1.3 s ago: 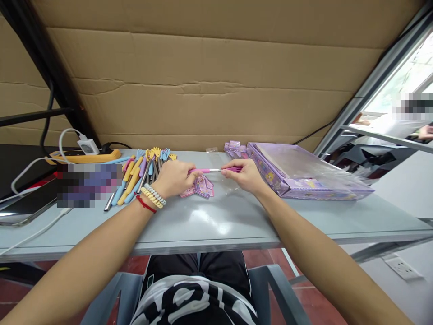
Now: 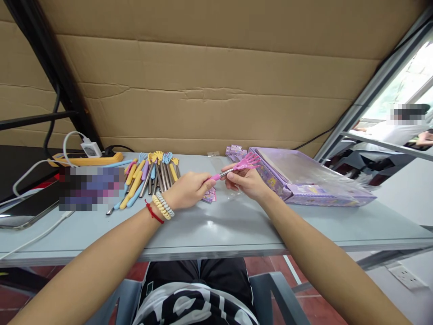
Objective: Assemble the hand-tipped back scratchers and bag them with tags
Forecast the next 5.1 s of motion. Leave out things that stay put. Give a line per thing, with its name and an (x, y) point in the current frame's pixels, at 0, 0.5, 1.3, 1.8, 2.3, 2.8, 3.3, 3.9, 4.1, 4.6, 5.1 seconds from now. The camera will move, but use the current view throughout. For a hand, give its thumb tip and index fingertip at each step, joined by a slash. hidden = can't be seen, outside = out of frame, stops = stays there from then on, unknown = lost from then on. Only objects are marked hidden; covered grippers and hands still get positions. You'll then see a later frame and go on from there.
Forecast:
pink telescopic back scratcher: (227, 172) (236, 165) (232, 180) (220, 178) (218, 180) (224, 162) (226, 155) (221, 151) (214, 152) (211, 155) (207, 154)
left hand: (215, 180)/(208, 190) (216, 185)/(211, 189) (217, 181)/(211, 186) (217, 183)/(220, 184) (219, 181)/(211, 187) (196, 170)/(189, 178) (173, 159)/(172, 163) (148, 150)/(150, 149) (140, 153)/(142, 151) (145, 158)/(144, 155) (142, 152)/(138, 149)
right hand: (227, 174)/(222, 171) (234, 161)/(233, 168) (228, 168)/(230, 174) (219, 181)/(218, 178) (217, 177)/(219, 181) (265, 139)/(262, 152) (314, 145)/(308, 150) (325, 149)/(323, 153) (307, 147)/(313, 149) (316, 149)/(312, 152) (304, 152)/(308, 154)

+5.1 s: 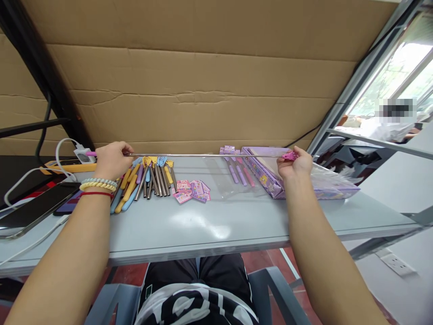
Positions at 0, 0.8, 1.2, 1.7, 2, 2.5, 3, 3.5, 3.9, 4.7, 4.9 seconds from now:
pink telescopic back scratcher: (200, 155) (203, 158) (201, 155) (209, 154) (207, 154) (196, 166) (195, 177) (213, 166) (221, 174) (238, 156) (230, 166)
left hand: (136, 156)/(132, 154) (133, 158)/(130, 158) (125, 155)/(121, 155) (128, 161)/(126, 163) (141, 162)/(136, 165) (169, 168)/(164, 169) (188, 179)/(183, 181) (195, 174)/(186, 180) (202, 183)/(197, 183) (192, 179)/(188, 182) (192, 182)/(188, 185)

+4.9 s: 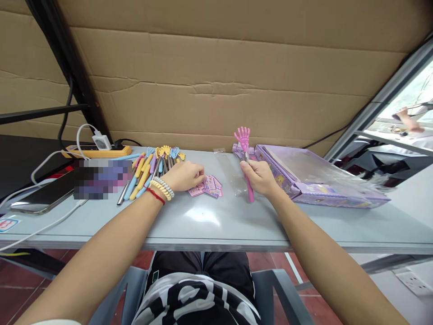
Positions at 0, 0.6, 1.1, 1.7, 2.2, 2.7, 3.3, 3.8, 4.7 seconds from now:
pink telescopic back scratcher: (247, 162) (244, 164) (239, 168) (235, 170) (234, 171) (232, 172) (251, 164) (244, 174) (244, 166)
left hand: (204, 176)/(200, 179) (202, 181)/(198, 182) (208, 184)/(203, 178) (210, 186)/(201, 184) (200, 180)/(208, 177) (198, 177)/(205, 175) (198, 175)/(199, 174) (198, 176)/(198, 178) (220, 179)/(230, 169)
right hand: (242, 161)/(252, 176) (240, 166)/(241, 175) (233, 172)/(239, 178) (234, 173)/(233, 180) (233, 175)/(237, 181) (232, 178)/(236, 182) (247, 167)/(249, 170) (239, 181)/(251, 181) (232, 167)/(231, 169)

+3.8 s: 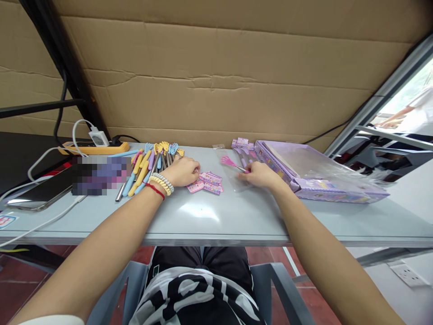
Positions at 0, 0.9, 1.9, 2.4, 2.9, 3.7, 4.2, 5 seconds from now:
pink telescopic back scratcher: (244, 170) (243, 161) (238, 144) (237, 148) (232, 145) (213, 144) (214, 158) (210, 164)
left hand: (197, 172)/(197, 174) (219, 175)/(229, 165) (173, 147)/(153, 155) (153, 143)/(140, 148) (151, 140)/(140, 146) (158, 130)/(152, 141) (218, 159)/(191, 168) (208, 164)/(199, 166)
right hand: (238, 177)/(250, 177) (232, 163)/(230, 164) (332, 136)/(325, 148) (357, 150)/(344, 155) (343, 152)/(339, 150) (281, 138)/(279, 143) (237, 152)/(237, 153) (227, 163)/(229, 160)

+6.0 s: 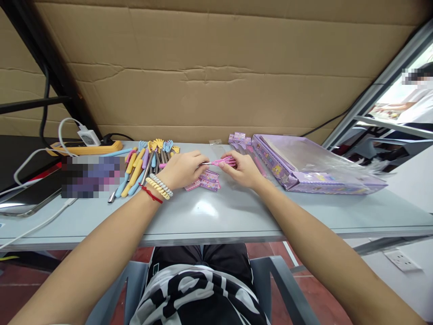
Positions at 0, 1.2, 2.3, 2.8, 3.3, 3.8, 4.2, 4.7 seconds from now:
pink telescopic back scratcher: (205, 163) (205, 133) (214, 136) (216, 138) (210, 145) (202, 163) (215, 153) (240, 160)
left hand: (206, 166)/(206, 164) (164, 133)/(167, 138) unknown
right hand: (219, 163)/(222, 162) (289, 128)/(279, 135) (328, 133)/(337, 132) (326, 134)/(333, 132) (274, 134)/(276, 134) (218, 159)/(223, 148) (239, 144)/(241, 137) (221, 162)/(217, 167)

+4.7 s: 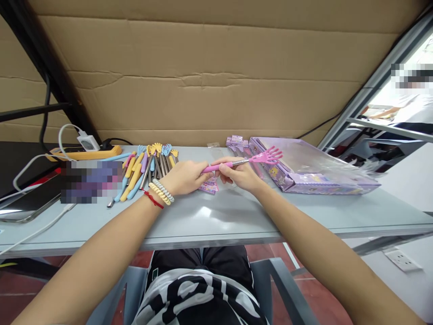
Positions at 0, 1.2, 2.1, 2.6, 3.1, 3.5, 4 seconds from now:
pink telescopic back scratcher: (237, 162) (235, 166) (236, 165) (244, 156) (263, 140) (256, 144) (243, 155)
long clear plastic bag: hidden (223, 166) (219, 165) (212, 162) (197, 125) (183, 116) (167, 110)
left hand: (211, 173)/(204, 175) (204, 180)/(199, 179) (204, 182)/(199, 181) (204, 181)/(199, 181) (212, 177)/(206, 173) (215, 168)/(211, 162) (207, 156)/(206, 165)
right hand: (218, 165)/(215, 170) (227, 184)/(242, 178) (238, 187)/(243, 178) (245, 172)/(246, 169) (236, 157)/(254, 159) (230, 164)/(250, 162) (224, 172)/(243, 166)

